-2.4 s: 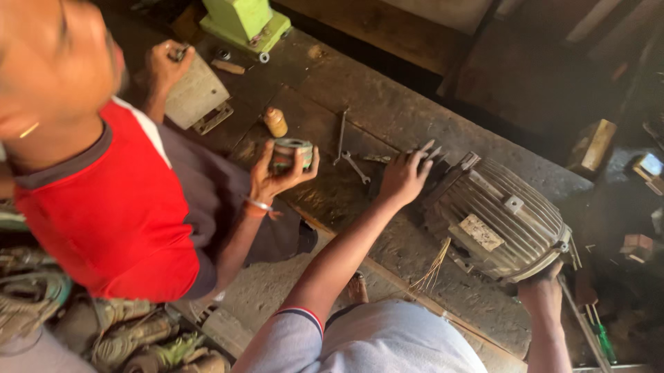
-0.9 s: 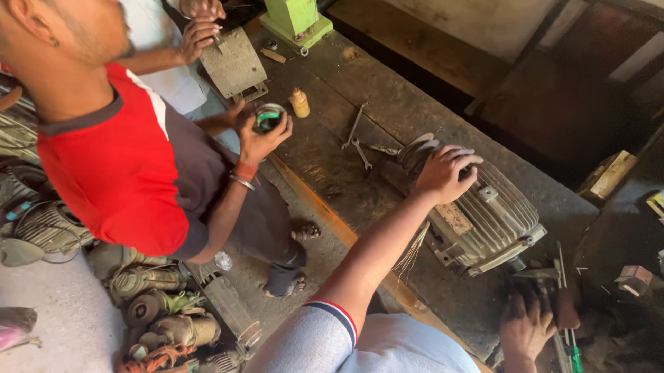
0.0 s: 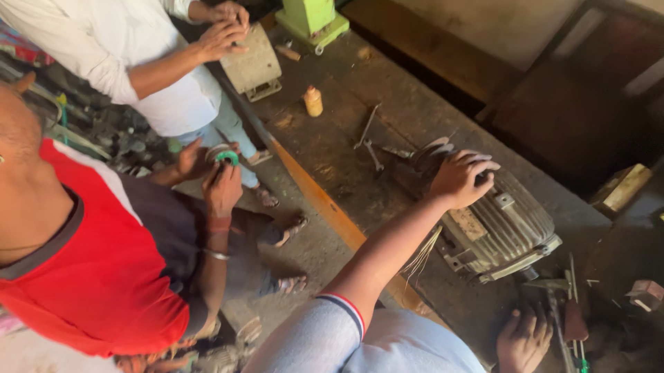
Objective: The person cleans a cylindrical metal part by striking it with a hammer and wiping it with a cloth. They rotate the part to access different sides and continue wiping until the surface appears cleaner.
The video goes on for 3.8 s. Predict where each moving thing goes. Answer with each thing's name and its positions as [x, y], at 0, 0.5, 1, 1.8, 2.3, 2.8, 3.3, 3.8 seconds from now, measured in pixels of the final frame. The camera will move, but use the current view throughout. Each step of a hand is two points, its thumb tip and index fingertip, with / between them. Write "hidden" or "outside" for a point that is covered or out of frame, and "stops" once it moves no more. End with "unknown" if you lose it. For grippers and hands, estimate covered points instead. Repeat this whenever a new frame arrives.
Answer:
left hand: [490, 179]/[493, 167] [486, 186]/[491, 175] [492, 183]/[494, 171] [497, 184]/[497, 169] [495, 184]/[496, 171] [496, 187]/[497, 172] stops

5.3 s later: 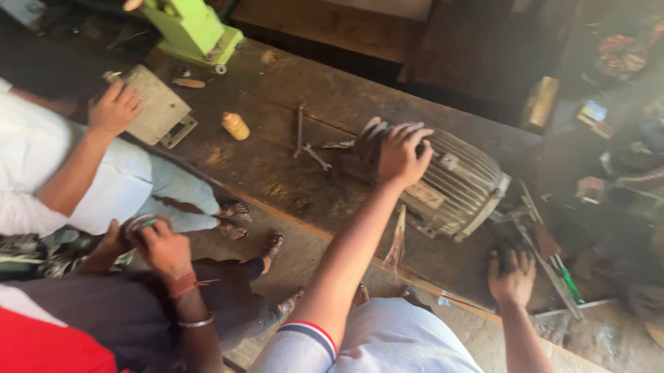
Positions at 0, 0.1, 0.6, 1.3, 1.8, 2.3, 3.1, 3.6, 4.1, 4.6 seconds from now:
bundle of pale motor lead wires: [397, 237] [397, 237] [397, 237] [397, 237] [397, 237] [397, 237] [397, 237] [397, 237] [402, 223] [393, 215]
left hand: [427, 142]/[428, 132] [425, 143]/[428, 134] [428, 141]/[431, 132] [433, 138]/[436, 129] [434, 137]/[436, 128] [436, 133]/[439, 126] [441, 134]/[443, 127] [421, 134]/[420, 123] [410, 233]/[388, 215] [391, 233]/[388, 238]
right hand: [493, 253]/[508, 246] [493, 253]/[505, 245] [497, 254]/[507, 246] [503, 254]/[513, 244] [503, 253]/[515, 246] [501, 250]/[514, 240] [500, 255]/[514, 244] [501, 255]/[510, 243] [512, 241]/[534, 229] [477, 163]/[482, 149]

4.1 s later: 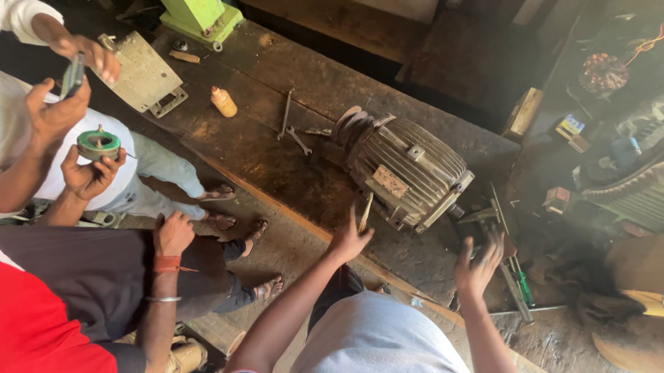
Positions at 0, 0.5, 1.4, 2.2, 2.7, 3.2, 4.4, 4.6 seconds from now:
small pink matchbox: [557, 199] [557, 199] [557, 199] [557, 199] [557, 199] [569, 195] [433, 338] [411, 356]
bundle of pale motor lead wires: [365, 213] [358, 205] [356, 214] [356, 211] [362, 201] hidden [359, 194] [359, 194]
left hand: [373, 224]/[354, 205] [355, 223]/[352, 228] [344, 233]/[341, 231] [346, 230]/[345, 232] [344, 237]/[343, 230] [298, 274]/[304, 265] [422, 314]/[416, 311] [402, 336]/[398, 334]
right hand: [467, 238]/[488, 228] [437, 158]/[443, 146] [472, 250]/[484, 236] [468, 250]/[476, 239] [532, 233]/[536, 232] [563, 212]/[566, 216] [592, 290]/[602, 287] [567, 309]/[572, 303]

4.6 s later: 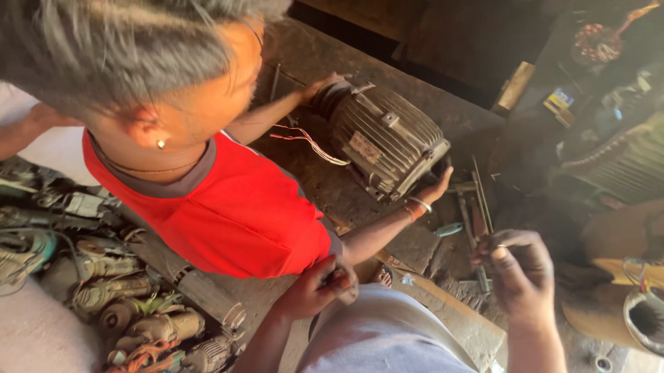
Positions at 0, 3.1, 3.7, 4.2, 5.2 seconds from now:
small pink matchbox: [347, 287] hidden hidden hidden [358, 171]
left hand: [350, 283]/[347, 282] [302, 325]/[296, 328] [294, 341]/[288, 345] [292, 339]/[285, 342] [317, 196]/[307, 183]

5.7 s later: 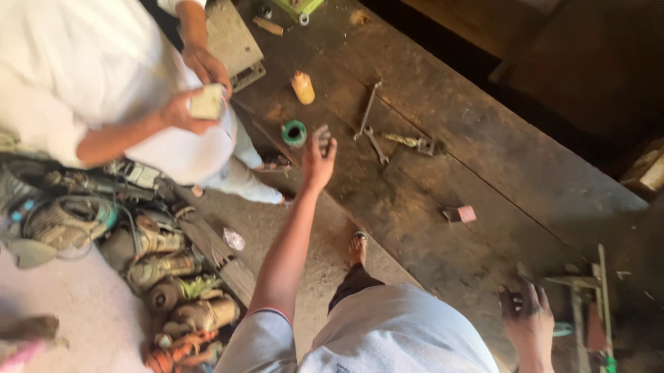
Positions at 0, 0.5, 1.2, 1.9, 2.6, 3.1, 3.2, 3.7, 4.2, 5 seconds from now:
beige cylindrical metal motor housing: [232, 47] [232, 47] [235, 48] [256, 50] [375, 45] [482, 126] [504, 147] [532, 166] [532, 166] [547, 157]
small pink matchbox: [460, 214] [460, 214] [460, 214] [460, 214] [460, 214] [460, 218] [452, 222] [646, 285] outside outside
worn dirty paintbrush: [414, 143] [414, 143] [414, 143] [414, 143] [414, 143] [414, 143] [414, 143] [427, 175] [487, 247] [525, 226]
left hand: [334, 143]/[324, 128] [290, 4]/outside [258, 5]/outside [287, 22]/outside [386, 55]/[391, 13] [470, 152]/[507, 119] [488, 173]/[531, 142] [466, 220]/[479, 202] [524, 266]/[533, 249] [584, 171]/[594, 161]
right hand: [503, 287]/[514, 276] [445, 217]/[450, 216] [446, 199]/[449, 199] [443, 196]/[450, 199] [443, 206]/[448, 210] [457, 225]/[469, 206] [455, 226]/[471, 207] [611, 288]/[644, 281] [523, 294]/[559, 268] [512, 237]/[520, 234]

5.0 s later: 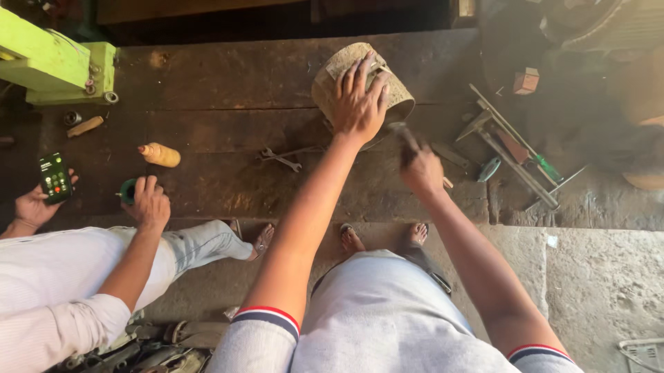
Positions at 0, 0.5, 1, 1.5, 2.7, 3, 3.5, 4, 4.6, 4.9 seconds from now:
beige cylindrical metal motor housing: [363, 93] [361, 97] [365, 98] [367, 98] [378, 120] [373, 137] [377, 138] [378, 145] [378, 137] [377, 139]
worn dirty paintbrush: [407, 137] [404, 131] [395, 145] [389, 160] [396, 176] [407, 185] [401, 192] [391, 191] [408, 186] [455, 187]
left hand: [387, 92]/[387, 77] [377, 84]/[376, 66] [378, 80]/[375, 65] [400, 97]/[379, 65] [400, 114]/[388, 96] [400, 112]/[383, 86] [402, 116]/[389, 84] [404, 114]/[393, 86] [403, 106]/[393, 80] [403, 105]/[390, 81]
right hand: [400, 164]/[403, 155] [390, 152]/[393, 140] [388, 157]/[382, 145] [394, 172]/[383, 155] [408, 185]/[403, 174] [409, 193]/[406, 184] [403, 194]/[401, 185] [401, 197]/[400, 188] [411, 195]/[406, 184] [454, 191]/[448, 176]

